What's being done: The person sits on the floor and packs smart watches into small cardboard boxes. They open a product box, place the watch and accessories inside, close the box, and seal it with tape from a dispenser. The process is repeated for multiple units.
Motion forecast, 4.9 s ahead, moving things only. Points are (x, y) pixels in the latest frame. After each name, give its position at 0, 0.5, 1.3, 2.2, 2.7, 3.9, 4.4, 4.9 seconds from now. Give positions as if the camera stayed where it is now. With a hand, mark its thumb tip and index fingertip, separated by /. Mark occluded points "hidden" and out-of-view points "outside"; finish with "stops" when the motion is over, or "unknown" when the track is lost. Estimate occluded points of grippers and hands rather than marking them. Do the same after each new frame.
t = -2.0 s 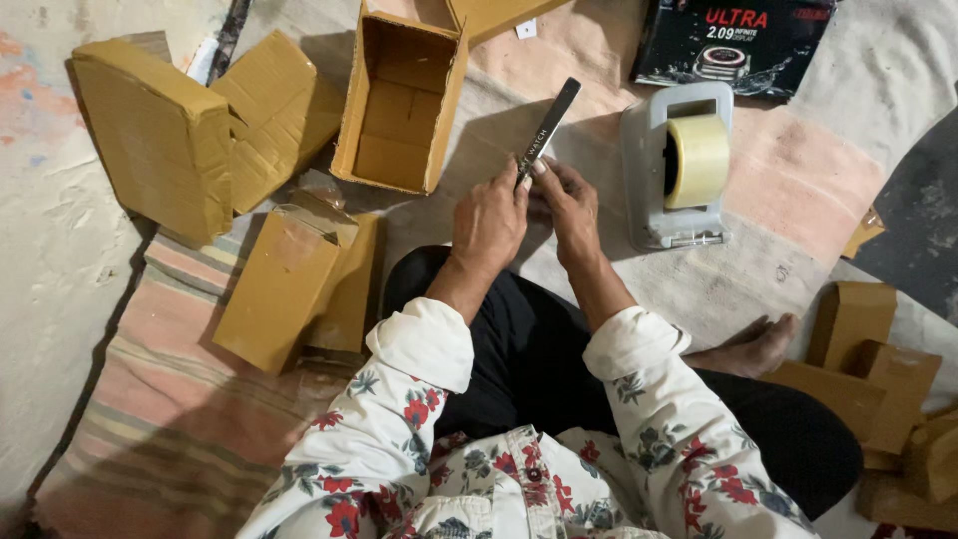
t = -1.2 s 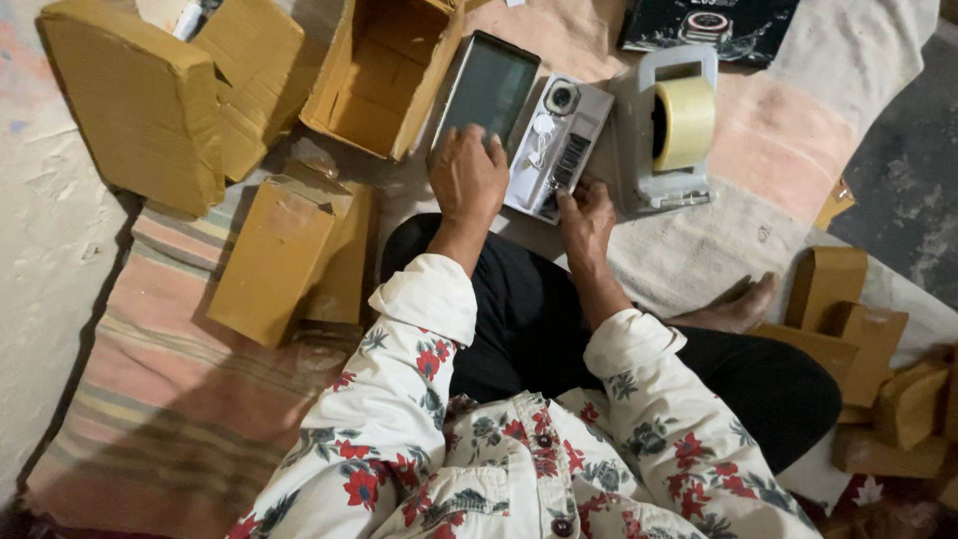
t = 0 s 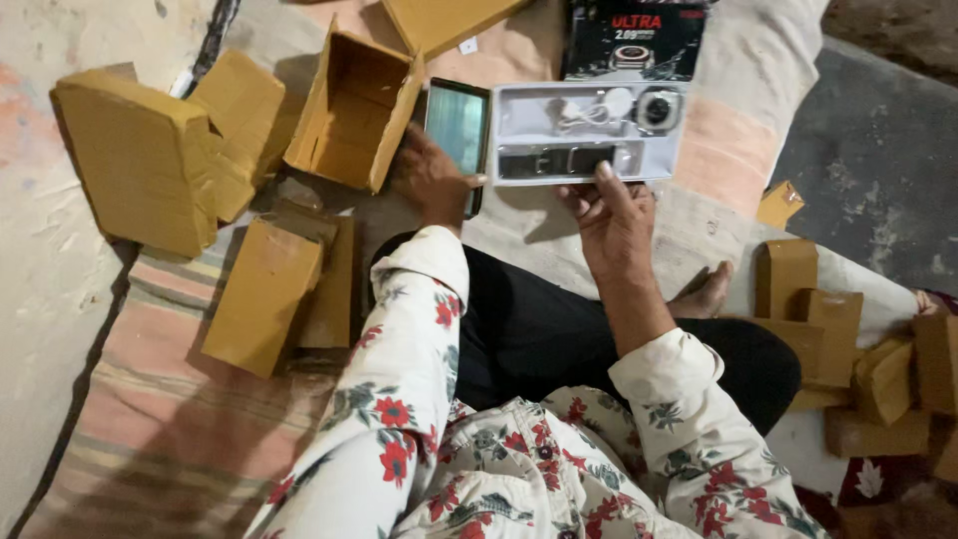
black ULTRA watch box lid: (457, 138) (458, 154) (454, 145) (454, 145) (454, 145) (504, 153) (464, 133) (498, 188)
white watch box tray with watch and accessories: (587, 133) (579, 144) (561, 163) (554, 155) (530, 173) (598, 202) (560, 184) (520, 230)
left hand: (479, 178)/(403, 121) (456, 147)/(488, 148) (455, 162)/(490, 165) (539, 210)/(448, 126) (499, 178)/(520, 168) (478, 207)/(493, 113) (431, 168)/(451, 167) (476, 250)/(456, 164)
right hand: (605, 167)/(595, 158) (600, 181)/(598, 164) (448, 212)/(475, 132) (569, 182)/(590, 173) (501, 169)/(530, 109) (640, 230)/(641, 213) (609, 212)/(602, 197) (552, 214)/(539, 199)

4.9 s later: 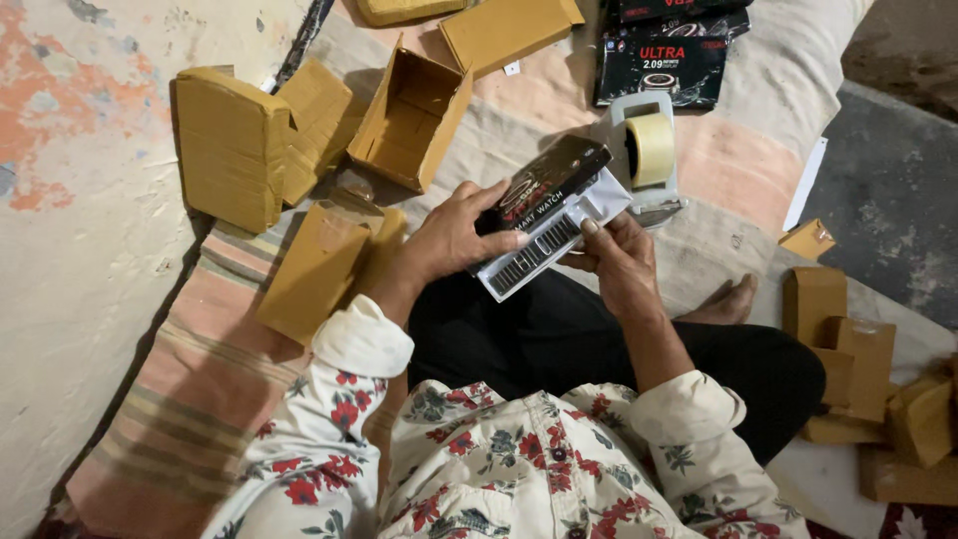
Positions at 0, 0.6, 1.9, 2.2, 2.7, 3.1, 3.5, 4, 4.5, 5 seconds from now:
black ULTRA watch box lid: (545, 187) (561, 195) (562, 215) (539, 184) (546, 205) (534, 154) (522, 151) (520, 158) stops
small brown cardboard box: (410, 117) (410, 117) (512, 162) (529, 164) (528, 156) (524, 148) (520, 149) (524, 155) (528, 163) (521, 148)
left hand: (520, 247)/(507, 177) (527, 266)/(531, 176) (553, 215)/(552, 212) (537, 251)/(538, 238) (514, 211)/(498, 186) (511, 227)/(512, 226) (512, 226)/(512, 226) (514, 230)/(514, 231) (520, 223)/(519, 221) (491, 186)/(484, 142)
right hand: (590, 223)/(579, 210) (556, 240)/(551, 219) (612, 239)/(594, 233) (581, 188)/(563, 195) (585, 207)/(574, 206) (546, 168)/(588, 139) (522, 193)/(550, 146) (534, 186)/(541, 183) (541, 154)/(537, 109) (530, 195)/(552, 154)

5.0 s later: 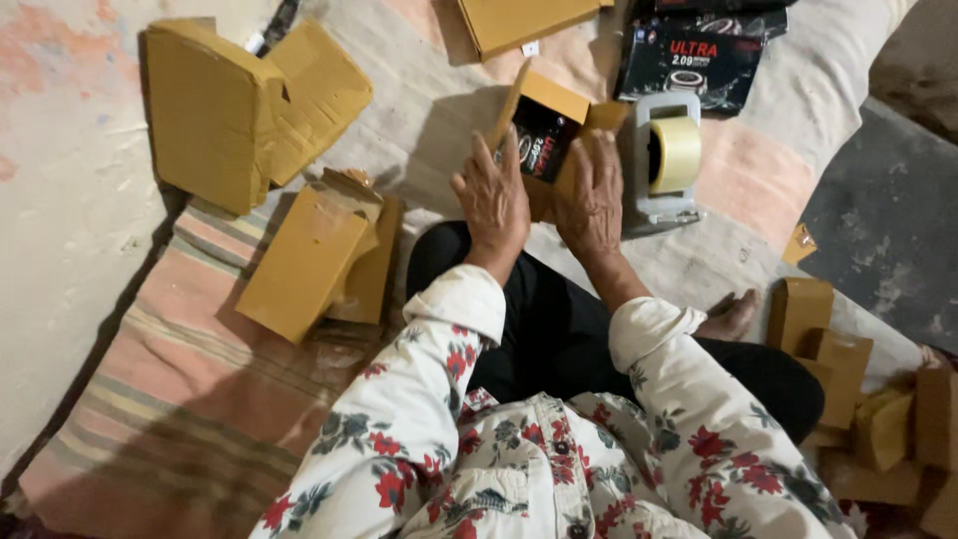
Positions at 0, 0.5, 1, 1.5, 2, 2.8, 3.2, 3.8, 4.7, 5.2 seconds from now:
small brown cardboard box: (549, 142) (543, 150) (537, 145) (527, 148) (526, 152) (526, 160) (538, 139) (535, 149) (542, 168) (530, 133)
left hand: (506, 177)/(504, 129) (540, 182)/(533, 148) (617, 206)/(556, 147) (662, 173)/(572, 126) (657, 190)/(572, 126) (659, 189)/(571, 127) (511, 178)/(516, 163) (519, 227)/(513, 220) (552, 161)/(523, 105) (502, 129)/(451, 122)
right hand: (549, 191)/(579, 150) (547, 205)/(559, 170) (667, 205)/(670, 199) (662, 205)/(660, 214) (669, 229)/(660, 242) (647, 268)/(644, 281) (601, 214)/(593, 225) (546, 142)/(543, 160) (556, 187)/(554, 199) (575, 125)/(595, 127)

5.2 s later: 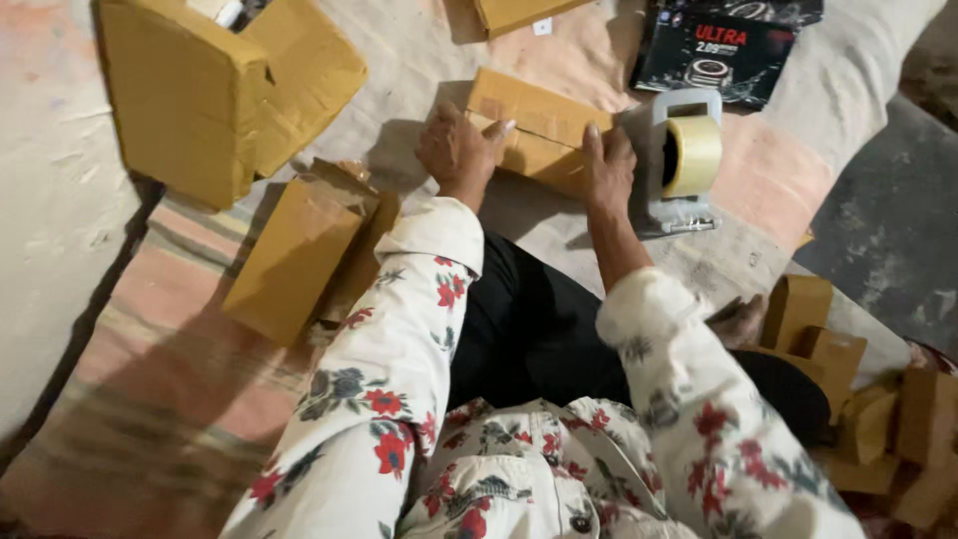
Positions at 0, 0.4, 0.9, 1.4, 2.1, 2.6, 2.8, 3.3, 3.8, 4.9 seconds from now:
small brown cardboard box: (537, 133) (522, 157) (528, 157) (528, 167) (529, 169) (526, 173) (530, 171) (533, 167) (531, 161) (539, 151)
left hand: (508, 128)/(451, 117) (515, 117)/(484, 92) (518, 110)/(486, 108) (531, 123)/(512, 105) (518, 182)/(534, 123) (489, 219)/(531, 133) (511, 187)/(542, 129) (532, 142)/(520, 118) (515, 117)/(498, 119) (554, 104)/(545, 78)
right hand: (587, 129)/(606, 128) (529, 129)/(562, 98) (531, 123)/(551, 121) (531, 156)/(565, 121) (500, 221)/(540, 148) (506, 217)/(548, 157) (532, 189)/(539, 149) (541, 141)/(554, 136) (552, 175)/(593, 145) (531, 183)/(566, 147)

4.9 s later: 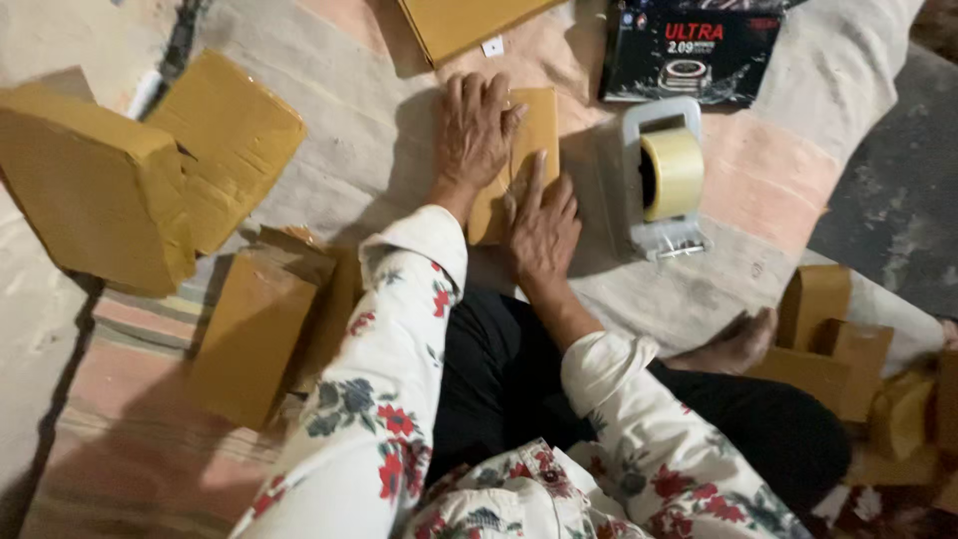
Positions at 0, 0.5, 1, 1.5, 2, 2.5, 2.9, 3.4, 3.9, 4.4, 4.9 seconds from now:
small brown cardboard box: (513, 165) (486, 199) (496, 200) (505, 187) (508, 187) (515, 190) (516, 194) (518, 178) (509, 178) (508, 186) (509, 187)
left hand: (525, 108)/(511, 79) (456, 158)/(406, 114) (500, 226)/(464, 137) (501, 150)/(466, 137) (512, 152)/(488, 131) (491, 136)/(472, 124) (508, 168)/(472, 112) (502, 175)/(494, 125) (483, 235)/(489, 134) (520, 161)/(488, 114) (500, 155)/(478, 149)
right hand: (509, 201)/(544, 157) (523, 185)/(518, 144) (482, 248)/(509, 165) (510, 169)/(559, 148) (522, 154)/(542, 152) (562, 155)/(574, 141) (556, 191)/(584, 156) (516, 197)/(566, 158) (505, 239)/(530, 146) (511, 195)/(536, 137) (531, 154)/(540, 148)

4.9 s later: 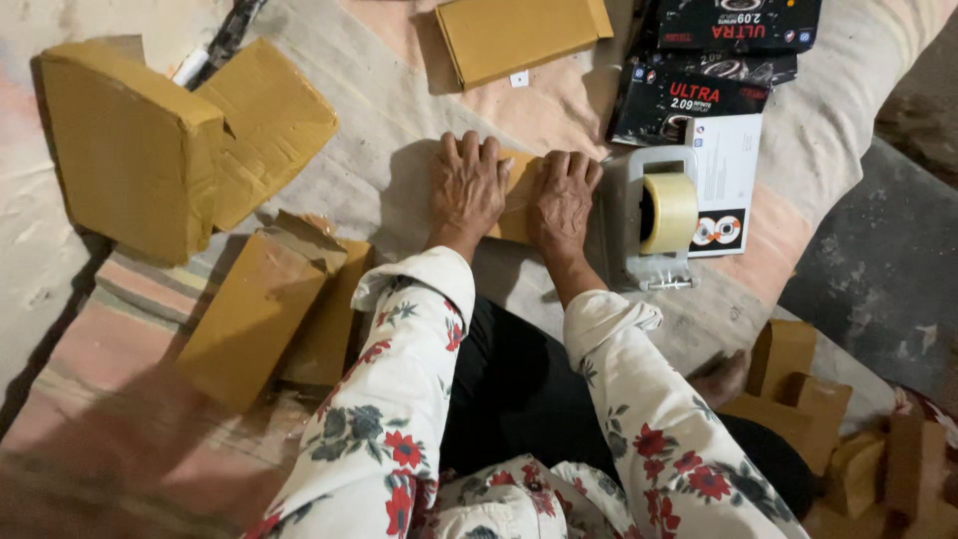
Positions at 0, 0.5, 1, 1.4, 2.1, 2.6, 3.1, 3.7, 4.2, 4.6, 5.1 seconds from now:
small brown cardboard box: (518, 195) (525, 202) (523, 199) (521, 190) (547, 233) (900, 353) (858, 424) (868, 427) stops
white watch box tray with printed back: (724, 183) (724, 183) (748, 188) (636, 40) (486, 133) (486, 133) (473, 95) (446, 84) (369, 130) stops
black ULTRA watch box lid: hidden hidden hidden hidden hidden hidden hidden (491, 84) (491, 84) (487, 105) (478, 103)
left hand: (511, 166)/(490, 158) (510, 158)/(490, 155) (515, 160)/(489, 154) (518, 240)/(504, 129) (498, 288)/(524, 177) (453, 312)/(424, 276) (486, 100)/(401, 91) (476, 64)/(380, 74) (430, 151)/(371, 76) (490, 73)/(505, 66) (493, 98)/(478, 111)
right hand: (540, 169)/(549, 164) (620, 191)/(644, 171) (765, 203)/(779, 203) (701, 52)/(690, 64) (585, 252)/(576, 236) (944, 413)/(914, 399) (826, 356)/(814, 343) (725, 348)/(734, 332) stops

